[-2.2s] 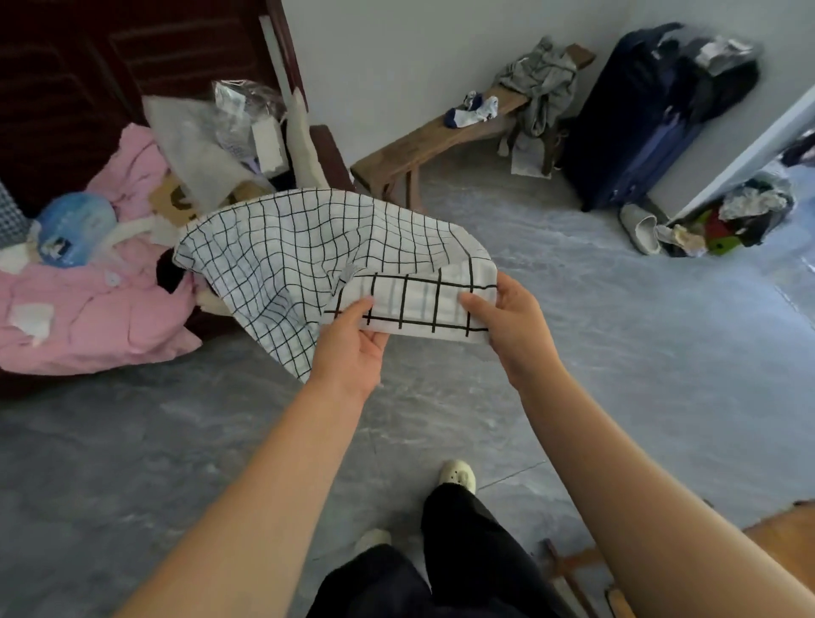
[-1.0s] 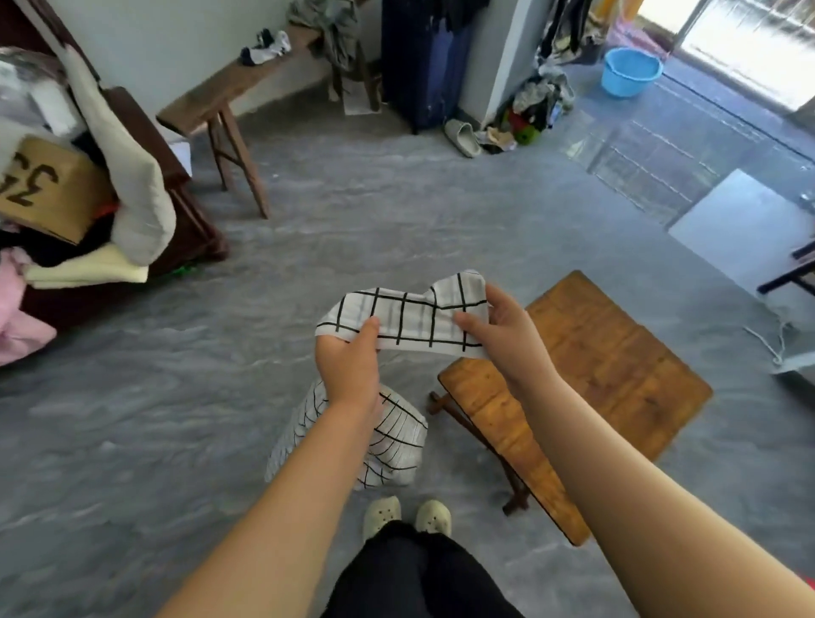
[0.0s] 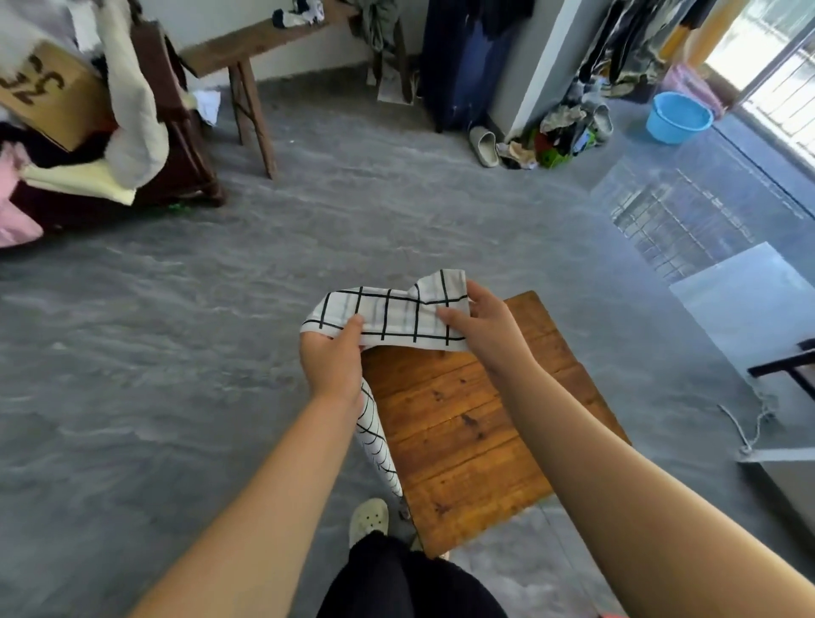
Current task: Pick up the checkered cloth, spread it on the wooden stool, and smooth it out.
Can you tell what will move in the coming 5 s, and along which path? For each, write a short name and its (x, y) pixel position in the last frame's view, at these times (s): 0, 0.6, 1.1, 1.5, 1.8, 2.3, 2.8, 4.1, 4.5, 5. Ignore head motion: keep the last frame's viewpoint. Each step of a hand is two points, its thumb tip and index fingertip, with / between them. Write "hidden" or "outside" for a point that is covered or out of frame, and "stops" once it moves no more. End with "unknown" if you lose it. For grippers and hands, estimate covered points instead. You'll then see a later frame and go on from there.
white checkered cloth: (382, 325) (496, 329) (589, 376) (572, 404) (550, 405) (533, 415) (527, 412) (524, 411) (509, 415) (485, 421)
left hand: (361, 317)/(356, 308) (503, 331)/(500, 336) (647, 393)/(624, 405) (644, 463)/(619, 472) (627, 476)/(604, 480) (588, 478)/(585, 475) (542, 463)/(534, 461) (520, 479)/(520, 472) (485, 504)/(482, 493) (445, 528)/(446, 516)
right hand: (437, 306)/(435, 283) (570, 302)/(562, 286) (703, 370)/(686, 349) (693, 445)/(679, 427) (666, 453)/(652, 438) (641, 461)/(629, 450) (637, 446)/(629, 440) (572, 461)/(554, 444) (539, 474)/(528, 455) (485, 485)/(479, 483)

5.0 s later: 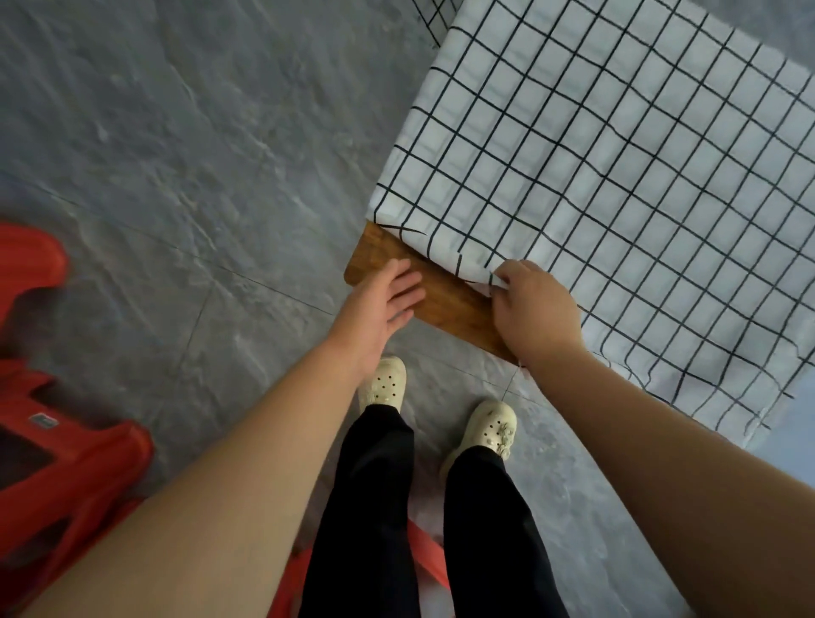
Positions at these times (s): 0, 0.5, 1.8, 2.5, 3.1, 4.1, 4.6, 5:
white checkered cloth: (611, 191) (612, 181) (564, 258) (624, 218) (638, 221) (696, 201) (723, 198) (724, 206)
left hand: (393, 263)/(410, 261) (382, 218)/(368, 173) (271, 318)/(294, 304) (450, 302)/(455, 267) (571, 298)/(568, 253) outside (807, 302)/outside (808, 305)/outside
right hand: (499, 279)/(492, 273) (509, 266)/(506, 280) (427, 383)/(420, 369) (524, 329)/(513, 281) (679, 317)/(656, 270) outside outside outside

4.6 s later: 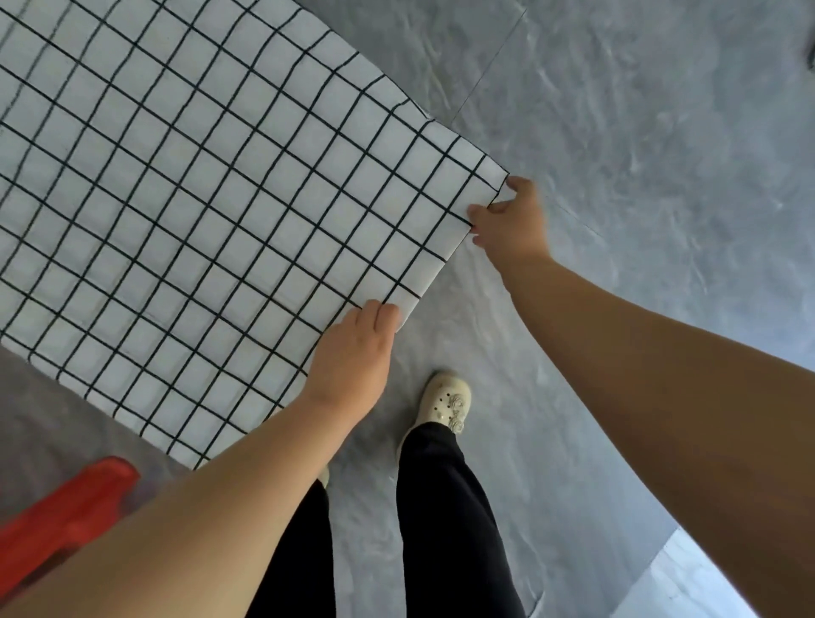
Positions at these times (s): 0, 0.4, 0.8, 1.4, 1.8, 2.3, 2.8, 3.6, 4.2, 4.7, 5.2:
white checkered cloth: (204, 210) (201, 219) (239, 241) (301, 267) (272, 259) (185, 231) (141, 213) (105, 246) (156, 351) (180, 359) (144, 370)
left hand: (366, 349)/(379, 331) (366, 351)/(381, 332) (396, 381)/(410, 358) (445, 406)/(468, 388) (457, 379)/(459, 342) (276, 327)/(232, 259) (94, 306)/(18, 247) (111, 435)/(66, 397) (247, 517)/(221, 485) (265, 504)/(266, 496) (255, 542)/(262, 565)
right hand: (476, 208)/(507, 182) (477, 210)/(521, 165) (502, 236)/(523, 193) (555, 271)/(572, 233) (527, 260)/(552, 225) (313, 247)/(323, 177) (181, 243)/(167, 155) (153, 431)/(115, 391) (232, 481)/(200, 435) (233, 460)/(202, 435) (227, 466)/(197, 435)

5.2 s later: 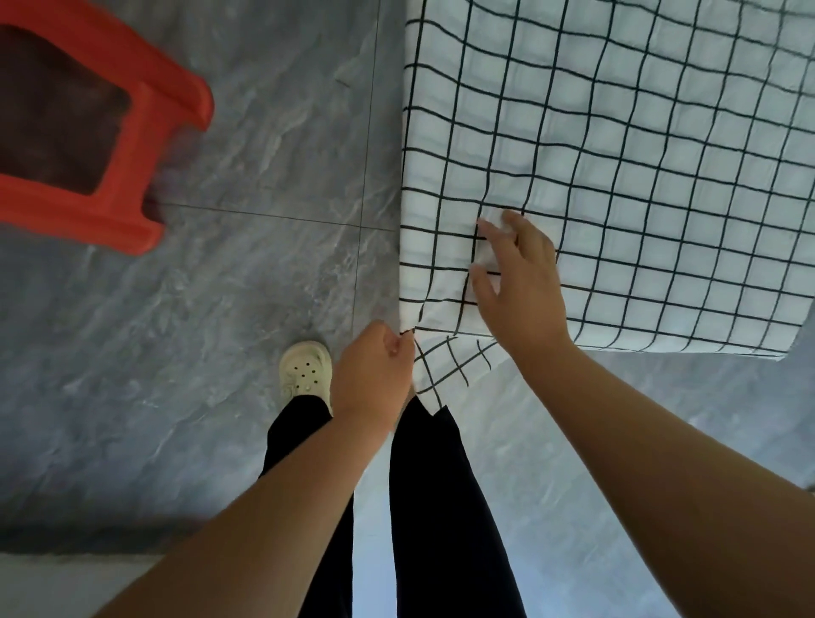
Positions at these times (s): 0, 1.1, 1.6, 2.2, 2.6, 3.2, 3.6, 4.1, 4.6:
white checkered cloth: (611, 159) (647, 135) (674, 74) outside outside outside outside outside outside
left hand: (407, 329)/(399, 349) (472, 256)/(469, 184) (488, 79)/(484, 0) outside outside outside outside outside outside
right hand: (475, 265)/(486, 220) (500, 257)/(545, 193) (528, 105)/(551, 30) outside outside outside outside outside outside

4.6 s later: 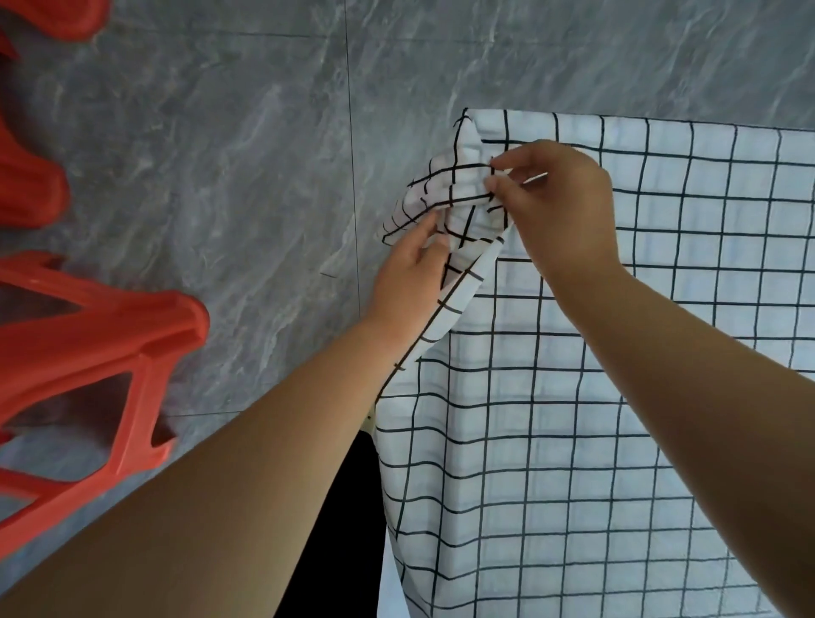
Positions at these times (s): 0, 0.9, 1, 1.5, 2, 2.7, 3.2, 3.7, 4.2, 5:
white checkered cloth: (605, 370) (602, 361) (601, 364) (607, 381) (555, 392) (546, 384) (564, 388) (639, 380) (637, 374) (734, 398)
left hand: (443, 238)/(437, 205) (436, 219)/(462, 246) (432, 223)/(458, 244) (404, 239)/(412, 234) (296, 239)/(311, 237) (250, 259)/(249, 251) (437, 283)/(411, 205) (530, 311)/(535, 242) (738, 366)/(762, 298) outside
right hand: (491, 173)/(492, 162) (519, 175)/(516, 168) (519, 175)/(517, 170) (522, 150)/(513, 149) (452, 218)/(476, 160) (438, 240)/(466, 169) (468, 240)/(479, 190) (587, 266)/(610, 224) (808, 334)/outside outside

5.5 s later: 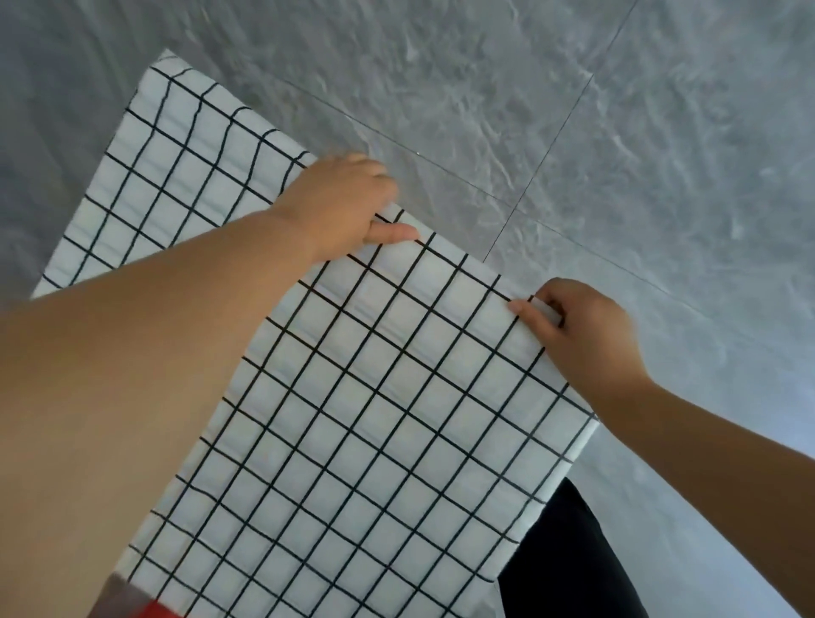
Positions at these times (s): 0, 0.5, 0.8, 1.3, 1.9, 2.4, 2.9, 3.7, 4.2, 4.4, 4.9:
white checkered cloth: (306, 363) (334, 344) (353, 316) (324, 346) (255, 392) (252, 375) (218, 362) (222, 349) (221, 346) (227, 343) (210, 337)
left hand: (415, 227)/(367, 208) (445, 203)/(394, 178) (484, 166)/(434, 138) (377, 189)/(365, 147) (164, 280)/(127, 234) (134, 268)/(91, 230) (133, 269)/(87, 229) (140, 268)/(95, 231) (143, 269)/(102, 232) (137, 267)/(101, 232) (144, 269)/(108, 234)
right hand: (512, 299)/(540, 319) (547, 272)/(578, 295) (582, 235)/(608, 262) (488, 328)/(494, 263) (507, 315)/(517, 304) (198, 174)/(209, 107) (116, 109)/(152, 101) (111, 142)/(116, 132) (165, 74)/(190, 93) (198, 71)/(229, 69) (221, 15)/(203, 2)

